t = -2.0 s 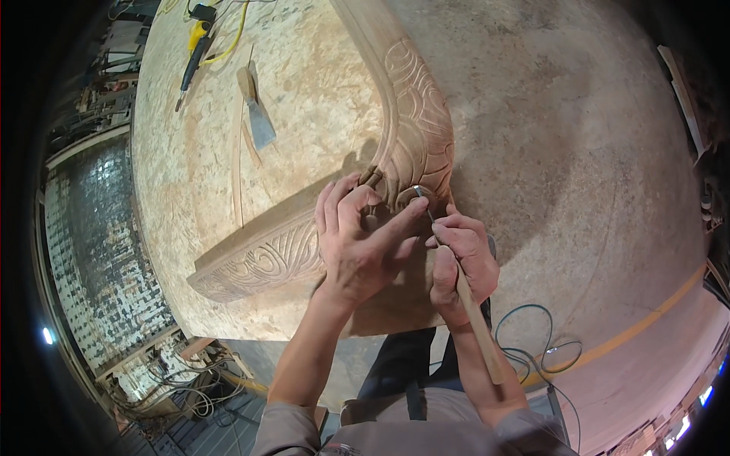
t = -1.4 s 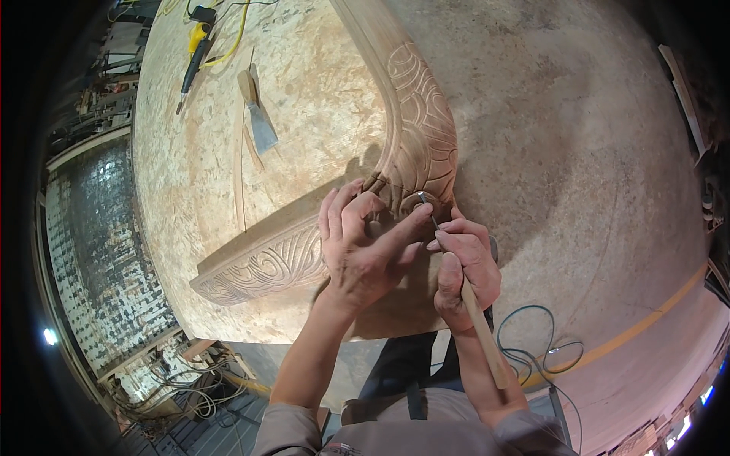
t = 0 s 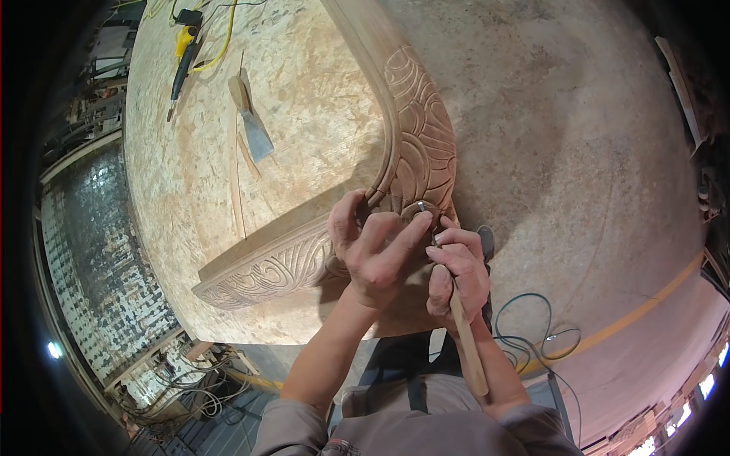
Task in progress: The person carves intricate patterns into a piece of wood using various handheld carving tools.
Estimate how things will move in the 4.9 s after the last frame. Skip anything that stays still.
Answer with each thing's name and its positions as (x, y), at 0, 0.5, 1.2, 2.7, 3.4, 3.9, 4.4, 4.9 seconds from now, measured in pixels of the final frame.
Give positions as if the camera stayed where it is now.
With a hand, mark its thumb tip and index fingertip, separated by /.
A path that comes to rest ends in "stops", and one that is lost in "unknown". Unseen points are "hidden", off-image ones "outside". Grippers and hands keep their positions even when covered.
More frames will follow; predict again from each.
wooden-handled carving chisel: (456, 302) (448, 304) (458, 305) (469, 291) (481, 292) (519, 325) (553, 296) (541, 249)
left hand: (421, 241)/(424, 218) (422, 242)/(424, 214) (423, 239)/(424, 215) (415, 235)/(426, 207) (423, 229)/(404, 187) (415, 212)/(385, 183) (413, 198)/(364, 162) (400, 197)/(367, 162)
right hand: (435, 260)/(431, 248) (434, 255)/(426, 248) (435, 265)/(429, 251) (441, 247)/(443, 236) (468, 242)/(468, 236) (515, 285)/(513, 279) (565, 280)/(560, 253) (539, 256)/(532, 226)

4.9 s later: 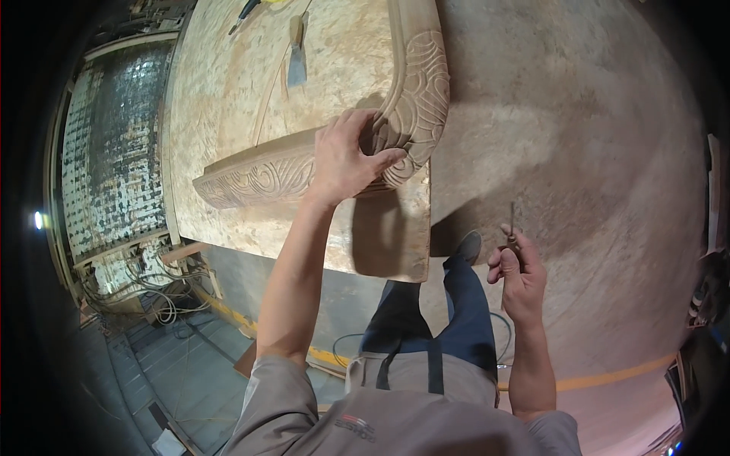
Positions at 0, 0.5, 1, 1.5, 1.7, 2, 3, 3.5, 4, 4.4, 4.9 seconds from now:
wooden-handled carving chisel: (510, 253) (455, 202) (451, 197) (454, 192) (508, 201) (578, 271) (342, 0) (308, 63) (308, 63) (308, 63) (309, 71)
black electric rotary carving tool: (246, 10) (246, 10) (246, 10) (246, 10) (246, 10) (246, 10) (246, 10) (257, 9) outside outside (287, 4)
left hand: (394, 150)/(378, 113) (425, 183)/(368, 113) (423, 168)/(369, 117) (417, 161)/(372, 120) (382, 134)/(368, 120) (390, 143)/(368, 124) (381, 86)/(365, 71) (431, 1)/outside (478, 41)/(439, 31) (425, 108)/(380, 124) (417, 115)/(380, 121)
right hand: (501, 250)/(504, 221) (453, 197)/(446, 178) (457, 200)/(439, 177) (456, 188)/(445, 165) (508, 193)/(505, 168) (587, 232)/(577, 213) outside (276, 2)/outside outside outside (335, 46)/(319, 52)

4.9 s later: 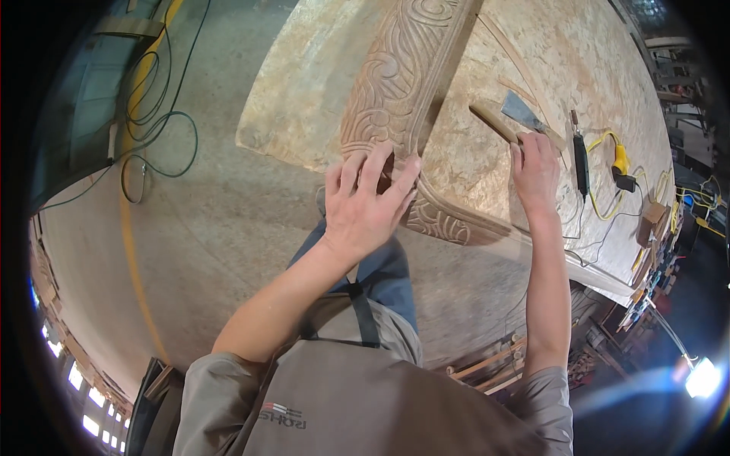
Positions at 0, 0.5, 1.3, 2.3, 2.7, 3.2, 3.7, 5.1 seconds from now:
wooden-handled carving chisel: (510, 136) (590, 197) (523, 226) (493, 219) (430, 232) (381, 259) (395, 255) (390, 249)
left hand: (406, 190)/(418, 161) (404, 183)/(407, 154) (399, 163)/(383, 157) (385, 166)/(369, 154) (406, 222)/(415, 192) (383, 194)/(408, 187) (381, 198)/(405, 195) (385, 222)/(403, 194)
right hand: (514, 148)/(520, 133) (575, 176)/(582, 163) (503, 277)/(499, 212) (488, 236)/(483, 207) (422, 270)/(427, 236) (331, 348)/(372, 296) (380, 326)/(398, 288) (391, 318)/(405, 285)

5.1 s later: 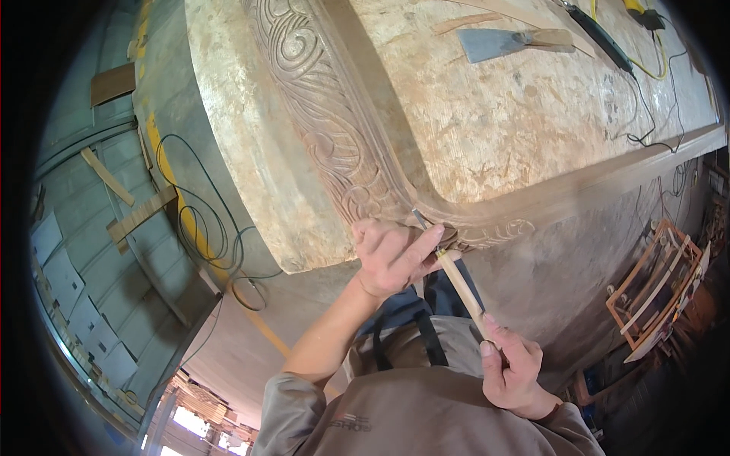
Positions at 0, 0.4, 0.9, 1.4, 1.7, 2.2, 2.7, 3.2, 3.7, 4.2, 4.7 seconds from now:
wooden-handled carving chisel: (461, 285) (443, 305) (408, 309) (395, 302) (388, 297) (381, 294) (388, 306) (388, 301) (396, 304) (406, 304) (389, 299)
left hand: (450, 251)/(442, 229) (428, 256)/(440, 233) (406, 256)/(430, 236) (414, 242)/(410, 176) (415, 237)/(406, 177) (416, 233)/(406, 183) (414, 239)/(405, 184) (411, 235)/(404, 183) (412, 235)/(403, 187) (406, 185)/(408, 176) (407, 234)/(402, 176)
right hand: (490, 344)/(487, 315) (456, 360)/(458, 328) (396, 370)/(411, 335) (376, 358)/(399, 325) (366, 356)/(388, 318) (356, 350)/(384, 312) (366, 360)/(391, 321) (363, 360)/(389, 322) (367, 369)/(393, 326) (379, 360)/(406, 324) (369, 348)/(393, 314)

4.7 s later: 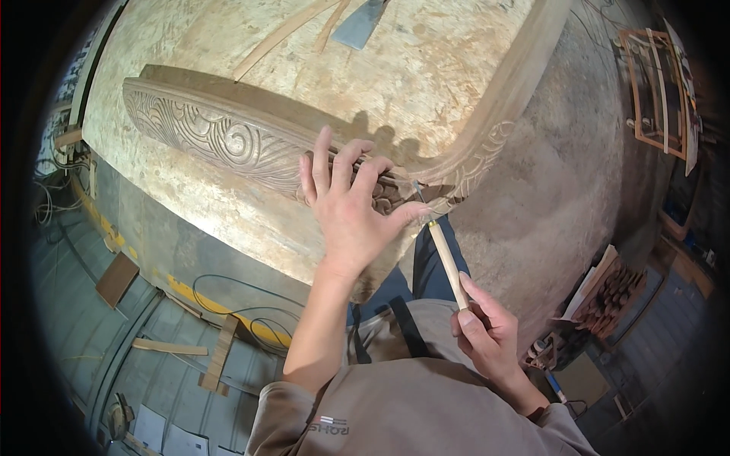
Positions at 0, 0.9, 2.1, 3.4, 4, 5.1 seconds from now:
wooden-handled carving chisel: (449, 264) (465, 260) (461, 264) (454, 264) (461, 265) (526, 236)
right hand: (461, 313)/(460, 273) (492, 312)/(481, 269) (480, 319)/(475, 272) (469, 323)/(467, 275) (483, 325)/(474, 276) (560, 282)/(537, 288)

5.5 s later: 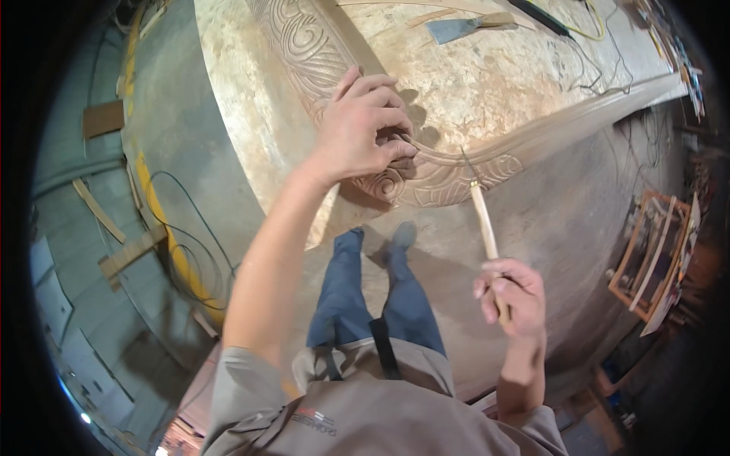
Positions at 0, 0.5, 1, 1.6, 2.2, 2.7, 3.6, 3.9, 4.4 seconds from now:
wooden-handled carving chisel: (487, 231) (520, 200) (498, 162) (491, 169) (489, 167) (490, 169) (488, 170) (490, 171) (496, 157)
left hand: (403, 143)/(404, 131) (411, 148)/(410, 135) (441, 189)/(419, 166) (454, 173)/(436, 155) (452, 173)/(433, 153) (454, 175)/(432, 154) (453, 175)/(431, 153) (454, 176)/(434, 154) (454, 170)/(416, 151)
right hand: (497, 282)/(482, 263) (518, 237)/(513, 226) (538, 197)/(524, 173) (537, 192)/(519, 180) (537, 196)/(518, 186) (538, 196)/(518, 184) (538, 201)/(514, 187) (538, 202)/(516, 185) (536, 198)/(520, 178)

